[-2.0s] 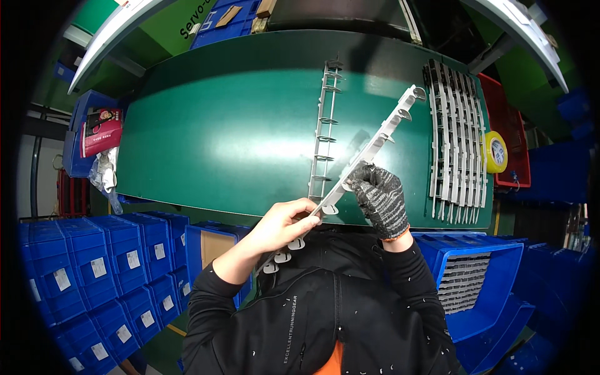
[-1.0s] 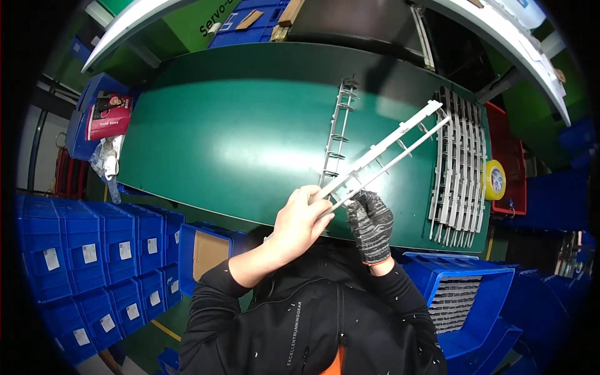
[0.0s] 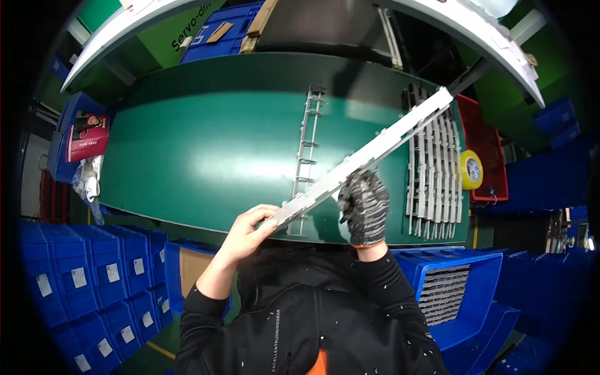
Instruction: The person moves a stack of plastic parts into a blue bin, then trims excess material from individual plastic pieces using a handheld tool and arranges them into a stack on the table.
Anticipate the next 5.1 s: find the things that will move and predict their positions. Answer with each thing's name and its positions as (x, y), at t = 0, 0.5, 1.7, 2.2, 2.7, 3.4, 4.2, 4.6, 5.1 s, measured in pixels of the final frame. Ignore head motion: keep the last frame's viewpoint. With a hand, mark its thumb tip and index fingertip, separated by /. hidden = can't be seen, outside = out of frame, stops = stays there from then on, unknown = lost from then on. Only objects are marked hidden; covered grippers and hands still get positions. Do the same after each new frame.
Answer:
long gray ribbed plastic part: (361, 161) (328, 134) (293, 162) (272, 152) stops
long gray ribbed plastic part: (307, 153) (307, 153) (307, 153) (306, 148) (321, 158) (152, 197) (254, 243) (254, 244) (259, 244)
small metal trimming knife: (322, 204) (303, 206) (295, 210) (307, 178) (319, 187) (330, 191) (289, 214) (299, 209) (293, 209)
left hand: (276, 224)/(280, 215) (282, 206)/(290, 211) (262, 198)/(278, 197) (248, 194)/(261, 193) (245, 185)/(247, 180) (130, 120)/(141, 107) (280, 194)/(284, 205) (278, 193)/(282, 205) (282, 193)/(287, 203)
right hand: (355, 177)/(350, 176) (306, 214)/(304, 207) (301, 214)/(298, 210) (302, 187)/(310, 183) (322, 195)/(325, 186) (323, 203)/(317, 198) (294, 221)/(296, 217) (302, 216)/(301, 215) (294, 221)/(294, 217)

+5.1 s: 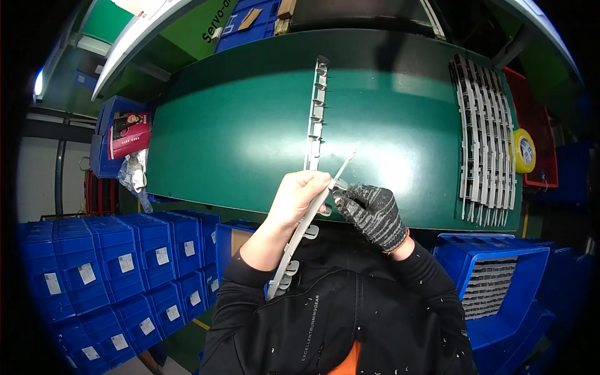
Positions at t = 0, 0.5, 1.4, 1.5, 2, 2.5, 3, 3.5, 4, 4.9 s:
long gray ribbed plastic part: (302, 229) (289, 228) (352, 175) (347, 182) (318, 189) (319, 187) (323, 183) (334, 178) (348, 185) (366, 135)
small metal trimming knife: (339, 191) (352, 190) (428, 135) (417, 133) (348, 183) (363, 170) (358, 167) (357, 174) (400, 147) (344, 204)
left hand: (327, 174)/(333, 185) (303, 181)/(307, 184) (244, 206)/(259, 203) (270, 193)/(289, 190) (318, 160)/(337, 173) (317, 160)/(334, 169) (326, 164)/(326, 175) (335, 172)/(325, 184) (338, 179)/(339, 180) (314, 182)/(314, 205)
right hand: (340, 204)/(341, 199) (354, 187)/(349, 198) (399, 142)/(396, 136) (386, 144)/(383, 138) (355, 188)/(358, 182) (363, 180)/(368, 180) (368, 175)/(360, 175) (364, 184)/(357, 190) (393, 155)/(386, 155) (354, 210)/(351, 206)

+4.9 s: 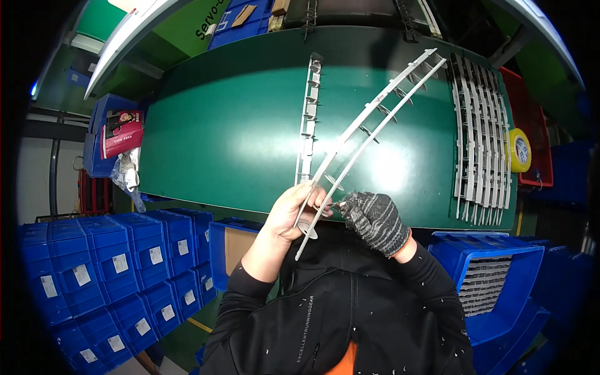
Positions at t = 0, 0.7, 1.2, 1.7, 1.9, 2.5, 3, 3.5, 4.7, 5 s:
long gray ribbed plastic part: (307, 127) (307, 127) (307, 127) (263, 143) (171, 173) (321, 134) (339, 155) (346, 169) (361, 128) (434, 127)
long gray ribbed plastic part: (361, 133) (375, 125) (382, 138) (374, 139) (260, 187) (380, 134) (369, 153) (369, 167) (353, 132) (424, 128)
small metal trimming knife: (337, 203) (352, 201) hidden hidden hidden hidden hidden hidden hidden hidden
left hand: (307, 181)/(307, 205) (333, 183)/(329, 189) (353, 201)/(350, 179) (267, 187)/(267, 181) (214, 219)/(205, 207) (309, 166)/(307, 149) (337, 165)/(343, 154) (339, 176)/(348, 165) (366, 146)/(351, 141) (432, 139)/(417, 129)
right hand: (348, 209)/(345, 206) (356, 212)/(351, 211) (382, 180)/(390, 164) (383, 183)/(387, 174) (304, 209)/(306, 206) (388, 180)/(395, 173) (380, 189)/(378, 186) (383, 199)/(377, 192) (365, 191)/(379, 169) (443, 203)/(454, 192)

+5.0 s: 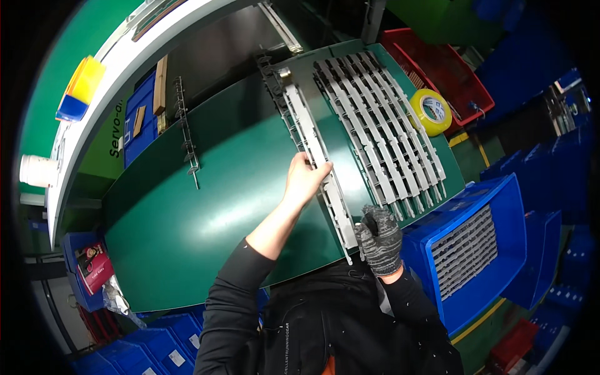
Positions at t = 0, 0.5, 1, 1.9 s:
long gray ribbed plastic part: (317, 159) (339, 146) (344, 149) (344, 149)
long gray ribbed plastic part: (313, 161) (336, 148) (340, 151) (340, 151)
long gray ribbed plastic part: (279, 101) (279, 101) (269, 98) (204, 152)
left hand: (327, 166)/(312, 162) (348, 142)/(329, 135) (279, 135)/(271, 115) (252, 183)/(238, 166)
right hand: (359, 227)/(366, 210) (376, 234)/(379, 225) (341, 250)/(341, 241) (321, 255)/(319, 245)

